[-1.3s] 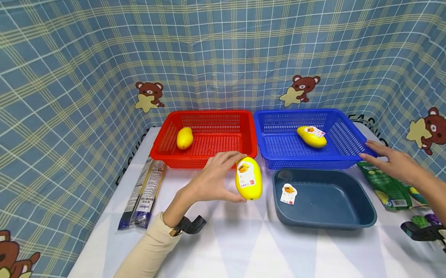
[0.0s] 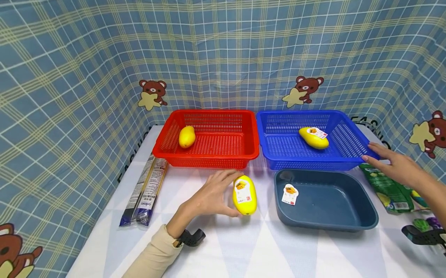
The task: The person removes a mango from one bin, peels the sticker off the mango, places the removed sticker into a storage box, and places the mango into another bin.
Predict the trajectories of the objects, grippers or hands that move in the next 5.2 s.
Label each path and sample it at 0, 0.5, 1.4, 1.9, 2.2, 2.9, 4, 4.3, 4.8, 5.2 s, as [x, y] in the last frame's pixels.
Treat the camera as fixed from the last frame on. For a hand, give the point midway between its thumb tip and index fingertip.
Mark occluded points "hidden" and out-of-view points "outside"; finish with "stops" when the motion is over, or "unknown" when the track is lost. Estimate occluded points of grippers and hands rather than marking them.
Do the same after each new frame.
right hand: [368, 150] [368, 150] [302, 176] [257, 198] [255, 203] [249, 206] [247, 203] [246, 201] [245, 199] [244, 187]

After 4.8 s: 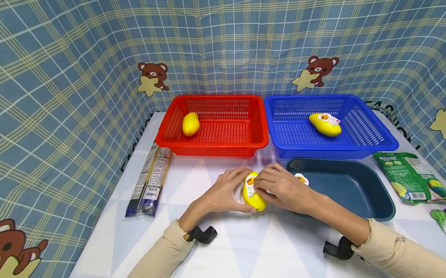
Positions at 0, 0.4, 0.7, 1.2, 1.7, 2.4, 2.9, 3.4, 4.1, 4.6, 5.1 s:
white fruit sticker: [252, 186] [253, 180] [253, 174] [261, 161] [303, 163] [316, 182] stops
right hand: [254, 192] [253, 180] [254, 175] [265, 159] [308, 161] [318, 185] [320, 182] [298, 176] [268, 184] [255, 191] [254, 193]

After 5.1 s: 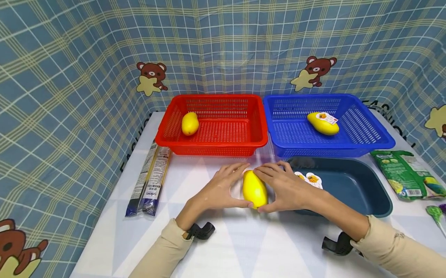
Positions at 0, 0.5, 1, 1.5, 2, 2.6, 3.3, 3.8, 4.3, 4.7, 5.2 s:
yellow mango: [255, 189] [255, 190] [255, 190] [255, 190] [255, 190] [255, 190] [255, 187] [254, 180] [253, 170] [251, 160] [243, 149]
left hand: [249, 184] [237, 170] [214, 157] [197, 148] [177, 141] [163, 139] [162, 141] stops

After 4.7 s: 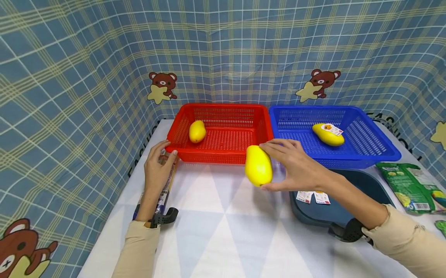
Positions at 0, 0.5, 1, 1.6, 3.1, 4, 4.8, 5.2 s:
yellow mango: [259, 165] [251, 155] [247, 149] [238, 141] [225, 126] [218, 121] [214, 120] [213, 122]
right hand: [258, 168] [251, 157] [247, 150] [238, 142] [225, 127] [216, 121] [212, 120] [211, 122]

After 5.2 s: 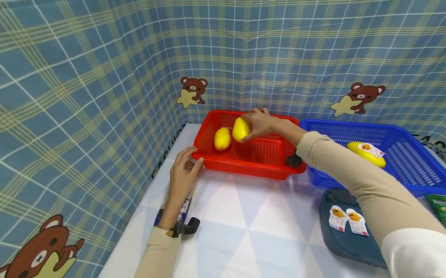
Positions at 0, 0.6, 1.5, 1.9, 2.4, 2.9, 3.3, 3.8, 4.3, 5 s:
yellow mango: [241, 130] [237, 138] [242, 139] stops
right hand: [239, 130] [235, 137] [245, 127] [253, 131] [276, 140] [299, 147] [313, 151] [332, 158] [353, 164] [382, 168]

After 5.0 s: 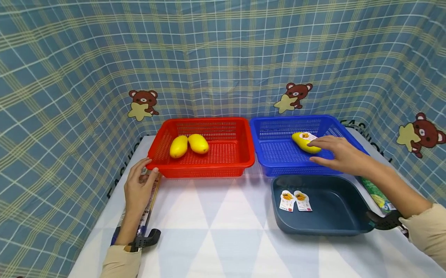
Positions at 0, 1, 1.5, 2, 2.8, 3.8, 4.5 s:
left hand: [151, 165] [151, 165] [152, 165] [152, 166] [155, 160] [250, 125] [285, 87]
right hand: [309, 154] [331, 156] [345, 157] [359, 158] stops

